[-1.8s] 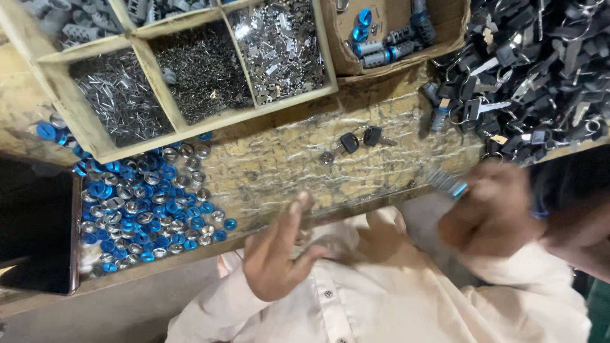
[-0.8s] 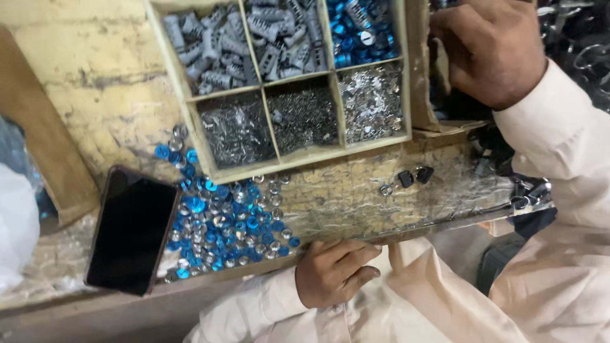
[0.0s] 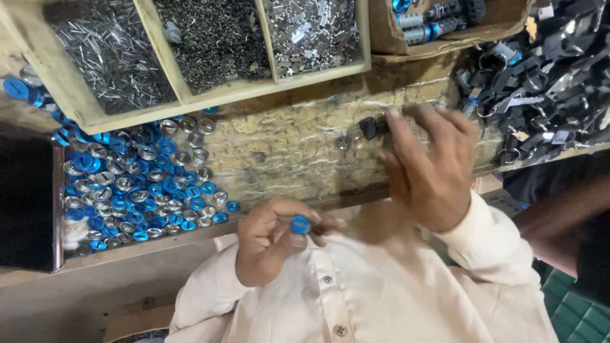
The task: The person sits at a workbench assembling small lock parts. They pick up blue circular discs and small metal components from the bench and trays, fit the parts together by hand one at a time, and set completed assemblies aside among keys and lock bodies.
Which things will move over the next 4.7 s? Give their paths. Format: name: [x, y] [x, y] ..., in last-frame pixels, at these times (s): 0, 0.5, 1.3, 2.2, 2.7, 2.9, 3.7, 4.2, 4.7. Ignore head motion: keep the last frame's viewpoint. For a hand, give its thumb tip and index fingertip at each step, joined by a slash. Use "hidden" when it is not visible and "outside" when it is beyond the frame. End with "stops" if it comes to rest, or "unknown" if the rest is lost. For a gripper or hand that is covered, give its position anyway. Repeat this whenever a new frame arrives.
grey lock cylinder body: [299, 230] [302, 213] [305, 187] [310, 211] [313, 213] [317, 213] [313, 206] [309, 223] [311, 218]
pair of black-headed keys: [375, 127] [359, 129] [311, 165] [353, 211] [324, 212] [321, 209] [324, 205] [343, 217] [342, 211]
blue lock cap: [299, 225] [298, 208] [297, 181] [303, 210] [308, 212] [311, 211] [310, 206] [297, 217] [302, 217]
left hand: [301, 237]/[311, 215] [330, 192]/[344, 176] [305, 199]/[307, 180] [314, 215]/[312, 192] [314, 218]/[317, 197] [321, 217]/[320, 195] [316, 213]/[314, 190] [298, 218]/[315, 206] [308, 219]/[316, 206]
right hand: [393, 152]/[399, 122] [373, 147]/[377, 113] [326, 169]/[316, 144] [364, 212]/[360, 195] [357, 215]/[351, 211] [353, 210]/[345, 207] [351, 206]/[347, 203] [365, 209]/[349, 195] [362, 226]/[332, 200]

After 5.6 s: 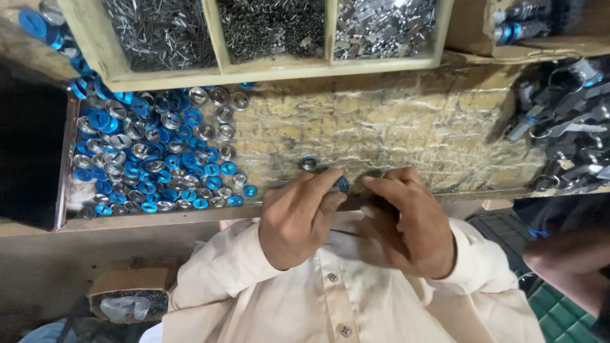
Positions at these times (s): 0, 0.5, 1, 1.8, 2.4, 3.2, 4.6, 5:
grey lock cylinder body: [335, 186] [330, 184] [330, 182] hidden hidden [338, 191] [366, 231] [366, 216]
pair of black-headed keys: [376, 202] [362, 195] [349, 190] [444, 133] stops
blue lock cap: [342, 184] [342, 177] [347, 174] [421, 119] stops
small metal lock shutter: hidden hidden hidden [348, 157] [351, 168] [330, 228] [337, 235] [335, 237]
left hand: [338, 196]/[335, 171] [331, 190]/[325, 172] [331, 193]/[321, 174] [343, 192]/[340, 180] [345, 180]/[334, 166] [322, 231]/[329, 230] [330, 236]/[325, 234] [327, 235]/[327, 233]
right hand: [367, 211]/[373, 180] [356, 208]/[366, 196] [344, 216]/[352, 190] [387, 176]/[392, 161] [375, 183]/[382, 165] [353, 237]/[353, 214] [370, 225]/[368, 204] [363, 225]/[369, 200]

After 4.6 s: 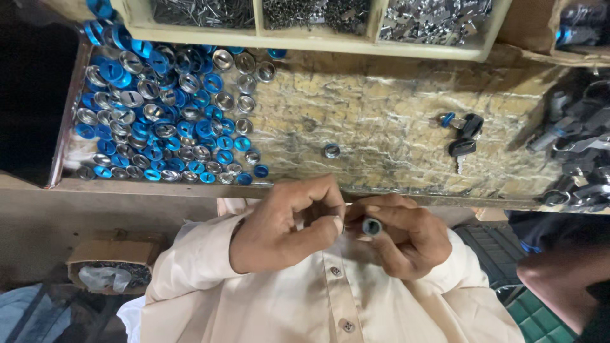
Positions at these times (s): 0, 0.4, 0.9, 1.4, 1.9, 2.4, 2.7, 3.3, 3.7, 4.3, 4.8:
grey lock cylinder body: [371, 227] [372, 212] [353, 234] [356, 213] [361, 221] [312, 195] [332, 190] [340, 184] [325, 215] [325, 231] [342, 202]
blue lock cap: hidden hidden hidden hidden hidden hidden [375, 188] [362, 190] [327, 213] [326, 228] [343, 200]
left hand: [335, 227]/[330, 224] [332, 225]/[333, 224] [336, 237]/[326, 231] [347, 219]/[345, 205] [336, 220]/[334, 215] [346, 189]/[346, 186] [326, 195]/[325, 190] [336, 192]/[328, 191] [316, 217]/[308, 185] [330, 232]/[337, 217] [343, 205]/[348, 189]
right hand: [374, 221]/[376, 199] [367, 220]/[377, 196] [354, 230]/[362, 211] [379, 217]/[375, 204] [479, 66]/[484, 27] outside [384, 198]/[372, 174] [372, 200]/[375, 179] [376, 227]/[343, 212] [552, 164]/[578, 127] outside

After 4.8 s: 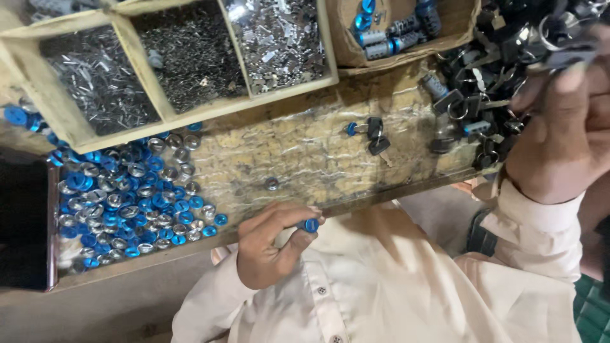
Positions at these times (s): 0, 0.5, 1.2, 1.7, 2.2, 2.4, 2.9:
blue lock cap: [351, 129] [351, 129] [351, 129] [351, 129] [351, 129] [351, 129] [346, 147]
key bunch with lock cylinder: [564, 52] [357, 176] [338, 209] hidden hidden hidden hidden
grey lock cylinder with blue cap: hidden hidden hidden hidden [343, 149] [298, 233] [289, 244]
left hand: [312, 230]/[311, 214] [308, 223]/[301, 207] [321, 245]/[307, 220] [318, 256]/[265, 191] [316, 256]/[293, 200] [302, 250]/[306, 222] [291, 254]/[293, 234]
right hand: [592, 80]/[564, 67] [376, 205]/[389, 188] [337, 235]/[329, 217] [457, 7]/outside [326, 148]/[301, 138] [353, 251]/[343, 232] [359, 157]/[360, 149]

